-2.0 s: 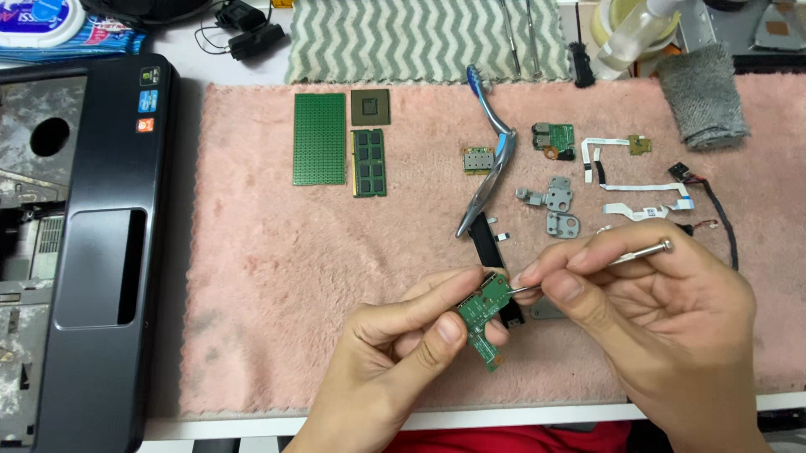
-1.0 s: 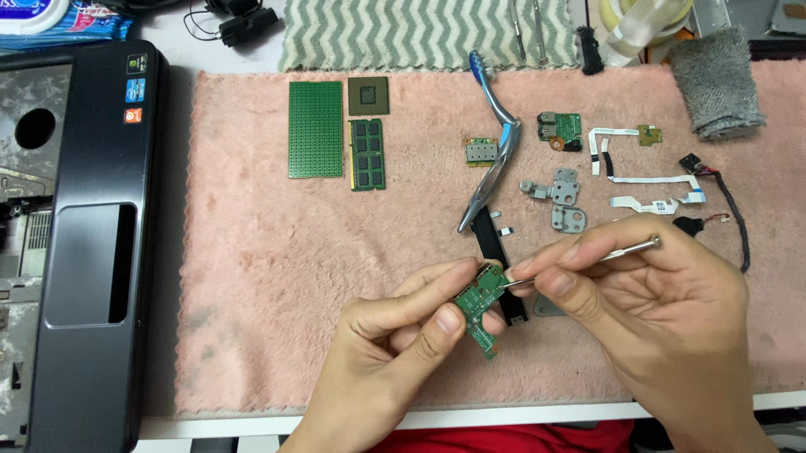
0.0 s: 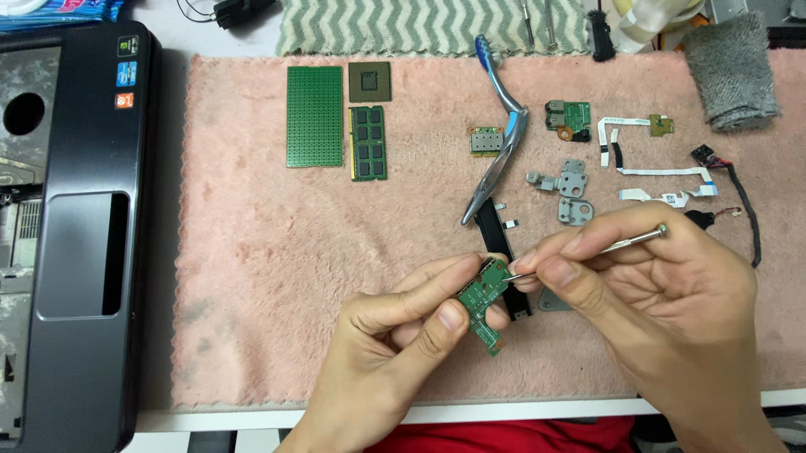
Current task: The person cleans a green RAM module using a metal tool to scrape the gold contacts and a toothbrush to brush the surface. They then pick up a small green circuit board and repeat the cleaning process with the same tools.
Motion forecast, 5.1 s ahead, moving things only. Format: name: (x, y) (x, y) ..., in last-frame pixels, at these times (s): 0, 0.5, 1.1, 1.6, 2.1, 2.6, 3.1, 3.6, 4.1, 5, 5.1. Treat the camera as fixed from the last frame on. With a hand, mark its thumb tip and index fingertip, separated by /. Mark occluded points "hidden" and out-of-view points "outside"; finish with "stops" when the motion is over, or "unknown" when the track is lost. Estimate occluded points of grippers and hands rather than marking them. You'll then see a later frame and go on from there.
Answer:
right hand: (546, 273)/(570, 254) (549, 270)/(572, 254) (543, 273)/(566, 255) (541, 275)/(564, 257) (537, 273)/(559, 257) (541, 272)/(567, 254) (541, 266)/(562, 249) (538, 267)/(564, 251) (532, 280)/(558, 266) (548, 273)/(575, 258) (550, 274)/(575, 261)

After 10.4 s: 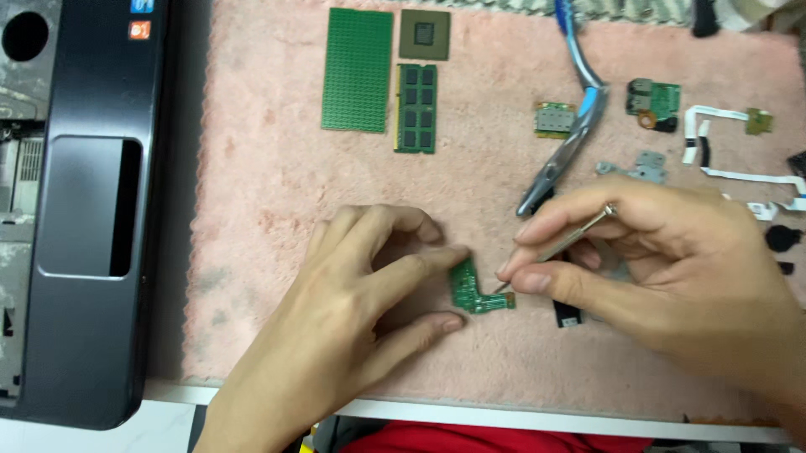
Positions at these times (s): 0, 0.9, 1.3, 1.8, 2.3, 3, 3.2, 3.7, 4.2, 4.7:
thin metal precision screwdriver: (557, 249) (492, 242) (484, 236) (481, 237) (478, 236) (466, 243) (468, 242) (465, 238) (465, 239) (476, 228)
left hand: (463, 323)/(470, 255) (448, 311)/(464, 255) (448, 312)/(467, 251) (449, 310)/(468, 251) (448, 303)/(469, 251) (444, 314)/(465, 199) (447, 310)/(460, 189) (446, 311)/(459, 189) (443, 319)/(453, 187) (442, 316)/(459, 201)
right hand: (523, 276)/(521, 241) (474, 283)/(452, 235) (471, 285)/(442, 184) (468, 287)/(444, 197) (470, 285)/(439, 201) (465, 284)/(441, 195) (465, 282)/(452, 191) (461, 286)/(441, 190) (459, 285)/(437, 182) (470, 269)/(439, 174)

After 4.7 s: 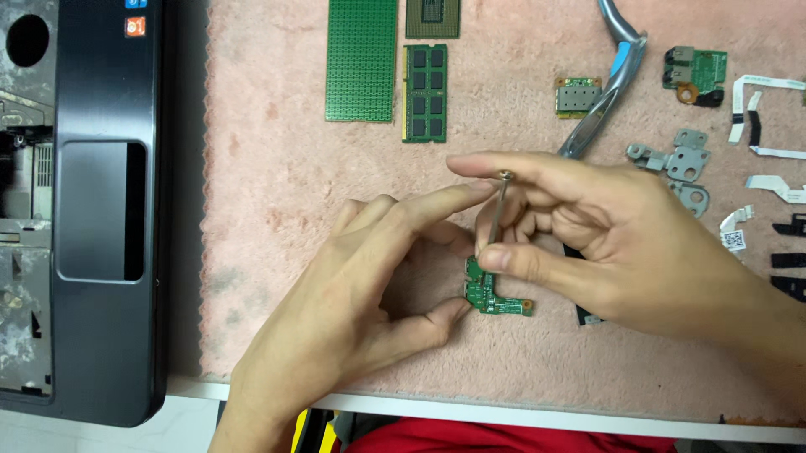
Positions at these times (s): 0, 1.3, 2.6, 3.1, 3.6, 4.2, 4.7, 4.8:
small green L-shaped circuit board: (486, 293) (476, 300) stops
thin metal precision screwdriver: (495, 223) (504, 231) (501, 245) (498, 253) (502, 254) (503, 245) (506, 252) (507, 253)
left hand: (460, 315)/(475, 195) (463, 320)/(477, 236) (463, 317)/(465, 261) (467, 320)/(474, 210) (470, 313)/(498, 217) (463, 318)/(484, 200) (467, 320)/(475, 202) (467, 321)/(475, 202)
right hand: (489, 267)/(454, 165) (492, 276)/(481, 214) (485, 287)/(478, 245) (491, 292)/(484, 239) (487, 292)/(489, 266) (489, 288)/(483, 258) (489, 292)/(492, 270) (489, 293)/(491, 270)

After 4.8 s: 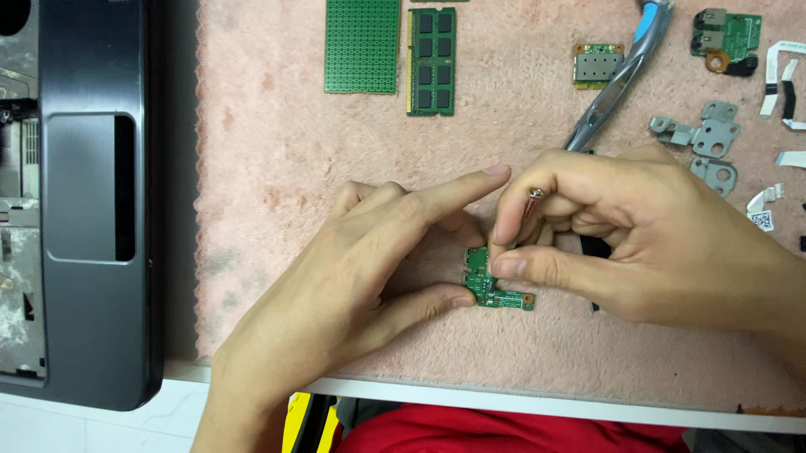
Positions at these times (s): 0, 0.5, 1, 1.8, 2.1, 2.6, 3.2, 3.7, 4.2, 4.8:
small green L-shaped circuit board: (486, 288) (484, 289) (484, 290) (483, 287) (485, 284) (483, 286) (484, 283) (478, 285) (473, 281) (475, 275)
thin metal precision screwdriver: (519, 233) (515, 233) (513, 241) (514, 235) (516, 224) (514, 234) (539, 216) (594, 297) (570, 312) (564, 299)
left hand: (476, 303)/(487, 177) (474, 296)/(508, 185) (475, 289)/(517, 199) (475, 289)/(517, 197) (479, 294)/(507, 180) (473, 289)/(511, 188) (474, 302)/(487, 175) (480, 329)/(495, 216) (479, 310)/(483, 253) (450, 314)/(504, 237)
right hand: (499, 274)/(502, 251) (497, 279)/(498, 248) (494, 283)/(482, 245) (499, 283)/(494, 257) (507, 270)/(498, 237) (502, 279)/(493, 256) (516, 247)/(506, 224) (560, 304)/(545, 279) (536, 295)/(505, 288) (534, 294)/(521, 287)

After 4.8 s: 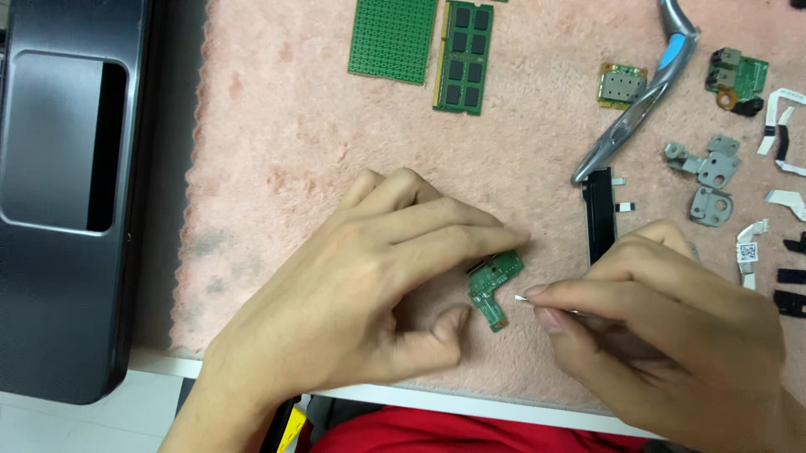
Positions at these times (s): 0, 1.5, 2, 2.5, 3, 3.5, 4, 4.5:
thin metal precision screwdriver: (573, 312) (542, 309) stops
left hand: (462, 319)/(528, 246) (482, 333)/(503, 267) (483, 335)/(501, 272) (485, 335)/(502, 269) (484, 338)/(497, 273) (485, 341)/(501, 272) (483, 339)/(501, 275) (482, 338)/(506, 270)
right hand: (542, 305)/(531, 297) (504, 294)/(499, 297) (513, 292)/(499, 294) (516, 294)/(502, 292) (521, 294)/(510, 292) (509, 295)/(499, 293) (520, 290)/(510, 290) (513, 291)/(499, 289)

